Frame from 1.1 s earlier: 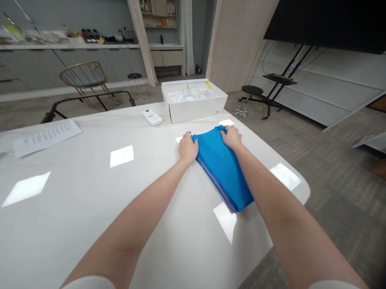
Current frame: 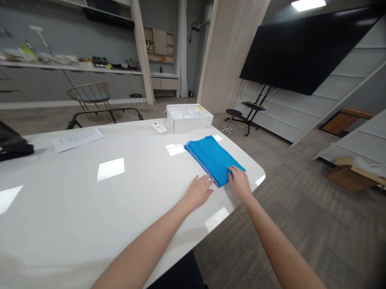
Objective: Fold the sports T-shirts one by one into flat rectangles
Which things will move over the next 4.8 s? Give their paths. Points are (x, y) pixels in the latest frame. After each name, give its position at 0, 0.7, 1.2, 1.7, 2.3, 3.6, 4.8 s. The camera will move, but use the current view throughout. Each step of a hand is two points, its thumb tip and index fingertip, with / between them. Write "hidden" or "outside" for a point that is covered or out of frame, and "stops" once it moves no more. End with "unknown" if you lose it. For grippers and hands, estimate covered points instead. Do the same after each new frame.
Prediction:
purple sports T-shirt with a pink striped sleeve: hidden hidden hidden hidden (84, 213) (117, 220) (100, 211)
left hand: (211, 189)/(213, 179) outside unknown
right hand: (227, 172)/(226, 167) outside outside outside (170, 178)/(173, 181) (122, 174)/(127, 173) (83, 176)/(93, 164)

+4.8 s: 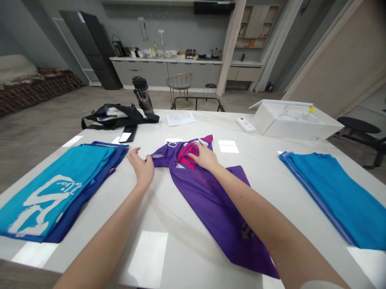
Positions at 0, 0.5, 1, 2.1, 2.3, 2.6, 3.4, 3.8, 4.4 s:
purple sports T-shirt with a pink striped sleeve: (211, 197) (214, 196) (224, 189) (229, 186) (228, 183) (225, 176) (216, 173) (217, 170) (207, 191)
left hand: (154, 154)/(153, 146) (160, 143)/(162, 144) (143, 144)/(142, 142) (180, 138)/(179, 138) (180, 135)/(179, 135) (179, 130)/(177, 131) (200, 143)/(198, 138) (225, 165)/(230, 162) (171, 214)/(181, 209)
right hand: (189, 154)/(194, 146) (212, 153)/(213, 153) (268, 161)/(265, 160) (242, 155)/(242, 149) (234, 153)/(233, 151) (232, 150)/(231, 151) (231, 146)/(233, 142) (232, 167)/(233, 164) (217, 253)/(215, 250)

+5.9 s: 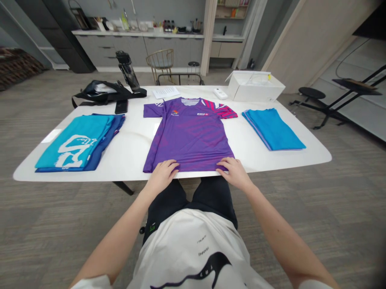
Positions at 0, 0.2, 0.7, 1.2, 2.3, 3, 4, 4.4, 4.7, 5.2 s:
purple sports T-shirt with a pink striped sleeve: (191, 136) (192, 136) (195, 135) (193, 138) (195, 143) (193, 141) (196, 139) (196, 140) (196, 140) (199, 135)
left hand: (176, 170)/(178, 164) (165, 170)/(170, 163) (156, 171)/(154, 167) (168, 159)/(171, 155) (174, 110)/(171, 106) (174, 106)/(171, 103) (197, 118)/(196, 113) (196, 122)/(196, 117) (204, 104)/(204, 102) (219, 102)/(221, 100)
right hand: (219, 167)/(218, 164) (224, 168)/(223, 164) (239, 162)/(239, 163) (225, 154)/(224, 154) (211, 107)/(213, 108) (204, 105)/(207, 103) (230, 110)/(230, 107) (242, 108)/(238, 106) (240, 106)/(239, 108) (238, 104)/(238, 100)

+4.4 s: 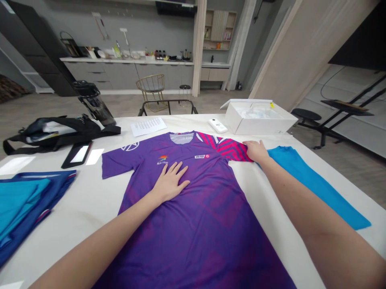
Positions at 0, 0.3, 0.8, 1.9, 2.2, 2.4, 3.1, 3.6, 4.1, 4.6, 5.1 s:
purple sports T-shirt with a pink striped sleeve: (190, 204) (190, 200) (192, 192) (194, 190) (185, 195) (182, 198) (182, 196) (176, 194) (174, 203) (173, 211) (169, 210)
left hand: (188, 180)/(188, 167) (199, 146)/(199, 142) (218, 139)/(220, 135) (206, 124)/(208, 124) unknown
right hand: (250, 148)/(244, 143) (246, 145)/(245, 146) (245, 144)/(243, 138) (225, 119)/(227, 123) (192, 128)/(191, 131) (196, 139)/(191, 134) (199, 131)/(199, 132) (191, 134)/(191, 132) (191, 151)/(192, 150) (218, 202)/(218, 196) (253, 238)/(253, 238)

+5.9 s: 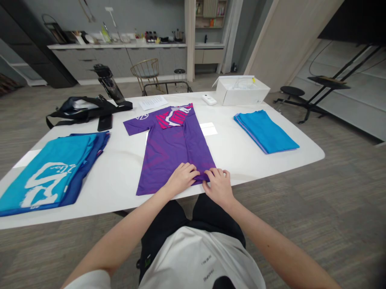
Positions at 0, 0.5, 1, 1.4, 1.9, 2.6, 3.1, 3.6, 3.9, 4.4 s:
purple sports T-shirt with a pink striped sleeve: (174, 148) (173, 148) (174, 148) (174, 154) (172, 148) (170, 139) (180, 150) (180, 149) (182, 144) (183, 146)
left hand: (196, 177)/(198, 175) (191, 187)/(193, 183) (191, 192)/(194, 192) (152, 132)/(155, 132) (127, 120)/(130, 119) (144, 89)/(142, 94) (175, 108)/(176, 108) (173, 112)/(172, 112) (170, 103)/(170, 105) (169, 108)/(168, 105)
right hand: (206, 180)/(205, 173) (213, 183)/(210, 181) (208, 178)/(210, 181) (172, 135)/(173, 136) (149, 114)/(148, 112) (156, 99)/(156, 101) (194, 111)/(196, 116) (191, 120)/(194, 123) (192, 108)/(194, 110) (189, 106)/(190, 105)

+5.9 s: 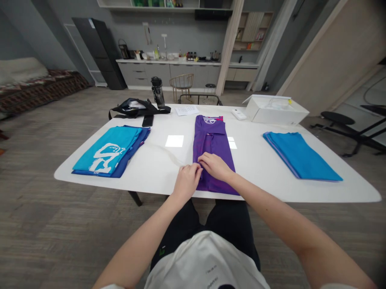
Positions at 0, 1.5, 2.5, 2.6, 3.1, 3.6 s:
left hand: (200, 170)/(200, 171) (209, 180)/(210, 181) (213, 134)/(211, 139) (213, 139)/(213, 140) (216, 149)/(213, 142) (208, 134)/(208, 131)
right hand: (200, 162)/(198, 163) (214, 183)/(216, 185) (226, 132)/(223, 132) (226, 134)/(222, 132) (217, 136)/(216, 133) (218, 133)/(217, 133)

